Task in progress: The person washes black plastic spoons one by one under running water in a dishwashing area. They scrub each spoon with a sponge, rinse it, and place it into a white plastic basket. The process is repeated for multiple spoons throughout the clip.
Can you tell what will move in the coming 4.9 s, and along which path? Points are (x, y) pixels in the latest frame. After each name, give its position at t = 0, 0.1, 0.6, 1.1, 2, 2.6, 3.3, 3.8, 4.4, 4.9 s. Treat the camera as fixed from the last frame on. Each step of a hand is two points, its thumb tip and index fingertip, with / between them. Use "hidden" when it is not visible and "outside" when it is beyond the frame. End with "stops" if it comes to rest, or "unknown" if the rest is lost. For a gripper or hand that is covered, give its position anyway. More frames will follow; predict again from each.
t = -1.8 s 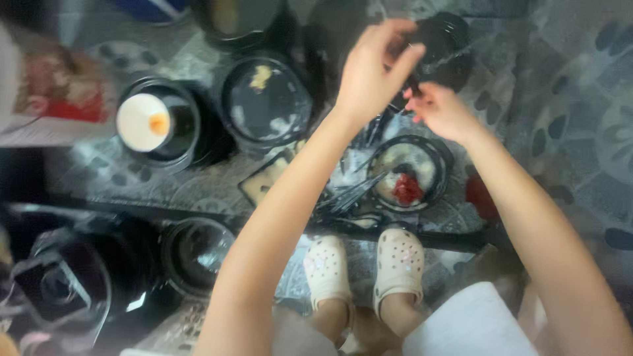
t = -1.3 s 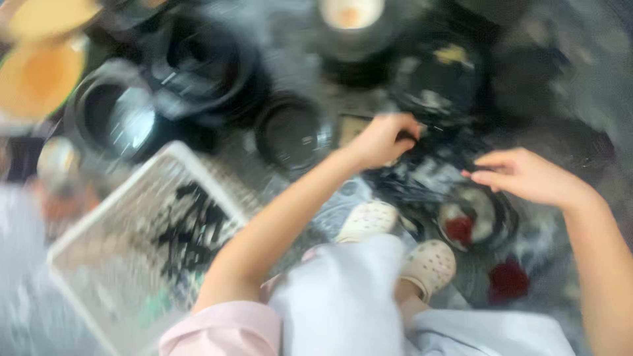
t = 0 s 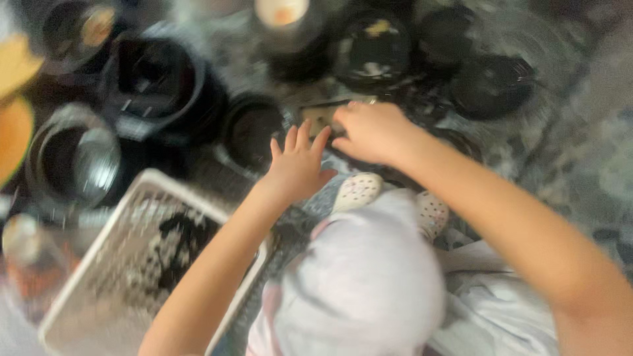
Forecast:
black plastic spoon: hidden hidden hidden hidden (420, 151) (480, 123) (525, 96) (563, 105) (565, 99) (562, 91)
left hand: (333, 177)/(325, 127) (354, 162)/(354, 113) (378, 100)/(378, 85) (386, 140)/(384, 131) (401, 147)/(399, 141) (434, 136)/(430, 133) (489, 91)/(485, 85) (532, 116)/(516, 129) (545, 110)/(526, 128) (535, 104)/(519, 122)
right hand: (336, 146)/(343, 122) (380, 126)/(388, 105) (449, 109)/(457, 106) (435, 117)/(445, 107) (446, 139)/(448, 142) (522, 119)/(528, 120) (567, 90)/(567, 94) (560, 97)/(566, 98) (587, 78)/(563, 94) (574, 78)/(557, 83)

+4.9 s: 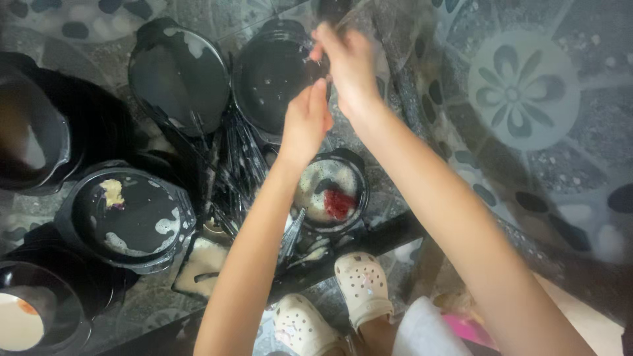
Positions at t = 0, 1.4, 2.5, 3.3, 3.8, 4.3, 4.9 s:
black plastic spoon: (327, 40) (330, 56) (334, 64) (347, 71) (346, 79) (277, 133) (221, 197)
left hand: (320, 82)/(328, 109) (301, 102)/(325, 109) (333, 100)/(332, 73) (328, 122)/(333, 120) (317, 112)/(326, 121) (264, 152)/(249, 149) (218, 263)/(196, 266)
right hand: (321, 18)/(313, 32) outside/(350, 11) (334, 13)/(315, 28) (366, 12)/(343, 25) (377, 2)/(355, 32) unknown

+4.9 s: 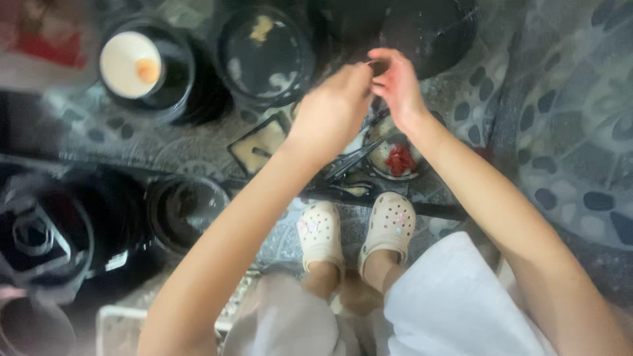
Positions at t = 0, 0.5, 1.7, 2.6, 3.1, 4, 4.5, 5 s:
black plastic spoon: (378, 67) (252, 174) hidden hidden hidden hidden hidden hidden
black plastic spoon: hidden hidden hidden hidden (356, 118) (493, 15) (488, 16) (484, 9)
left hand: (365, 98)/(361, 83) (245, 213)/(244, 213) (219, 245)/(217, 245) (327, 116)/(324, 106) (349, 116)/(339, 116) (440, 29)/(439, 36) (450, 22)/(449, 26) (457, 10)/(458, 9)
right hand: (397, 50)/(371, 54) (266, 154)/(241, 143) (259, 222)/(249, 208) (342, 130)/(326, 115) (361, 113)/(357, 107) outside (516, 14)/(517, 10) (510, 13)/(509, 3)

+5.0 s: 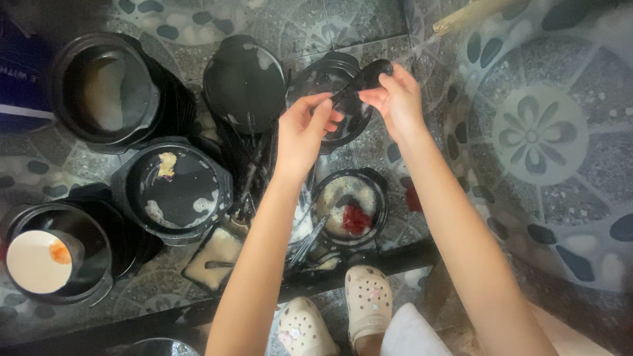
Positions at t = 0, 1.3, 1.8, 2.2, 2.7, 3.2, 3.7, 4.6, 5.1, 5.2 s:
black plastic spoon: (356, 84) (440, 71) (388, 86) (383, 77) (400, 91) (396, 91) (396, 84) (319, 125) (192, 185) (162, 214)
left hand: (328, 105)/(331, 97) (395, 69)/(390, 86) (372, 96)/(382, 82) (370, 97)/(370, 94) (369, 105)/(370, 113) (378, 113)/(380, 127) (376, 104)/(374, 113) (306, 127)/(303, 120) (195, 202)/(180, 200) (171, 240)/(151, 236)
right hand: (383, 74)/(379, 65) (465, 63)/(469, 58) (400, 77)/(393, 64) (412, 65)/(398, 50) (439, 44)/(419, 44) (431, 41)/(396, 65) (427, 52)/(394, 55) (355, 102)/(341, 93) (213, 198)/(201, 191) (191, 230)/(180, 222)

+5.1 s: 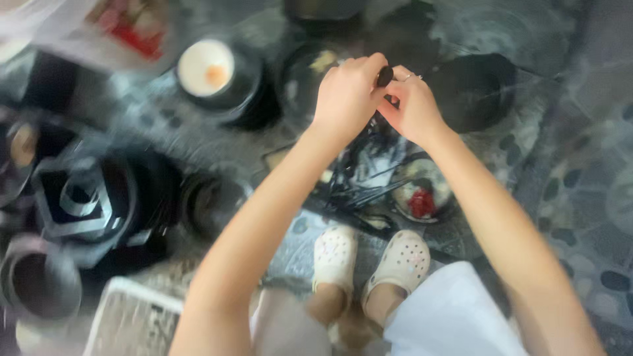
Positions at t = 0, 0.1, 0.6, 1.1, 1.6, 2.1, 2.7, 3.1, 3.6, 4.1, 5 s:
black plastic spoon: (384, 77) (355, 82) (138, 286) (127, 308) hidden hidden hidden hidden hidden hidden hidden
black plastic spoon: hidden hidden hidden hidden hidden hidden (339, 181) (340, 178) (396, 151) (540, 109) (555, 134)
left hand: (386, 87)/(379, 78) (354, 102)/(344, 90) (150, 296)/(133, 287) (143, 316)/(117, 308) (313, 226)/(320, 178) (346, 194)/(349, 168) (344, 211)/(339, 203) (339, 201)/(333, 197) (387, 166)/(382, 156) (508, 129)/(509, 128) (551, 131)/(557, 133)
right hand: (376, 102)/(375, 90) (351, 112)/(348, 102) (162, 306)/(158, 275) (141, 323)/(134, 294) (378, 196)/(373, 171) (419, 156)/(420, 147) (355, 184)/(350, 170) (347, 184)/(349, 164) (415, 146)/(410, 138) (556, 104)/(560, 92) (569, 127)/(574, 112)

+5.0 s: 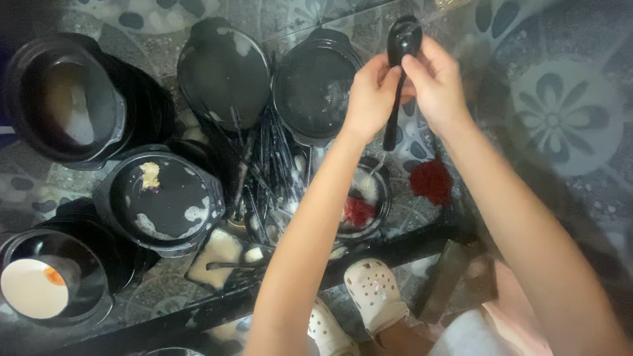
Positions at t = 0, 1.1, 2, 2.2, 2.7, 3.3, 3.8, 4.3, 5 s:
black plastic spoon: (399, 77) (390, 61) (397, 64) (412, 56) (377, 64) (399, 71) (408, 86) (388, 22) (329, 46)
left hand: (396, 70)/(404, 65) (377, 94)/(376, 94) (382, 98)/(390, 115) (389, 92)/(391, 107) (343, 89)/(341, 87) (371, 55)/(366, 66) (412, 47)/(410, 36) (392, 81)/(389, 59) (321, 102)/(305, 89)
right hand: (407, 58)/(402, 37) (421, 37)/(398, 23) (405, 21)/(398, 18) (385, 60)/(404, 24) (400, 52)/(391, 43) (431, 78)/(411, 83) (407, 126)/(392, 122) (408, 61)/(385, 76) (329, 90)/(333, 124)

